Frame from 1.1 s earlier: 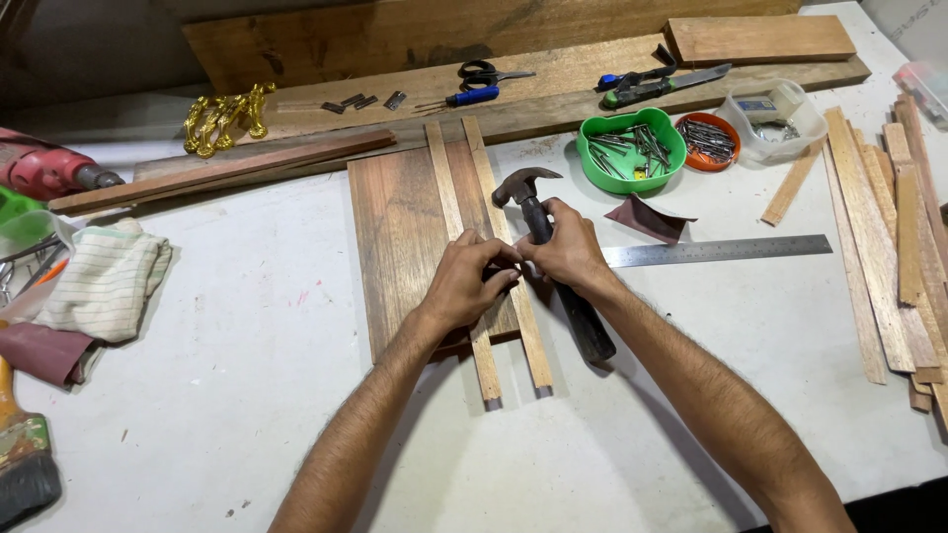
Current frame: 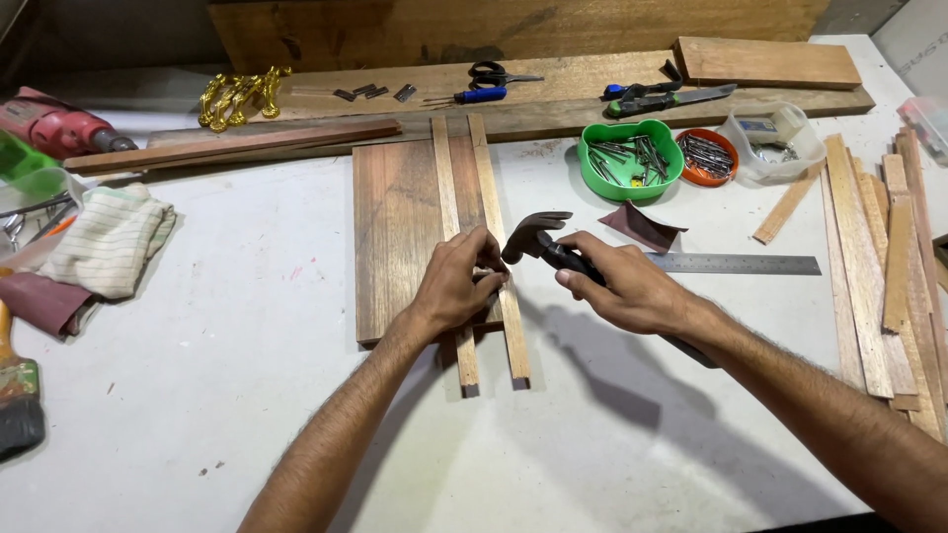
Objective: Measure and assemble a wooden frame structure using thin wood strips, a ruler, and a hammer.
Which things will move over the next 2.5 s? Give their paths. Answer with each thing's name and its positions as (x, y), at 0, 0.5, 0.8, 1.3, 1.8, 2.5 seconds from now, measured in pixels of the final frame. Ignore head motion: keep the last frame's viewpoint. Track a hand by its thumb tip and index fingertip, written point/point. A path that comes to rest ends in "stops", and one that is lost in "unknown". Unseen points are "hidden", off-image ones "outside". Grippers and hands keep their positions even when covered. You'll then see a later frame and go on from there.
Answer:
claw hammer with black handle: (590, 272) (595, 271) (589, 272) (582, 268) (576, 280) (575, 289)
right hand: (562, 278)/(560, 255) (571, 275)/(567, 254) (566, 284)/(562, 262) (572, 284)/(574, 278) (562, 295)/(561, 280) (560, 301)/(556, 277)

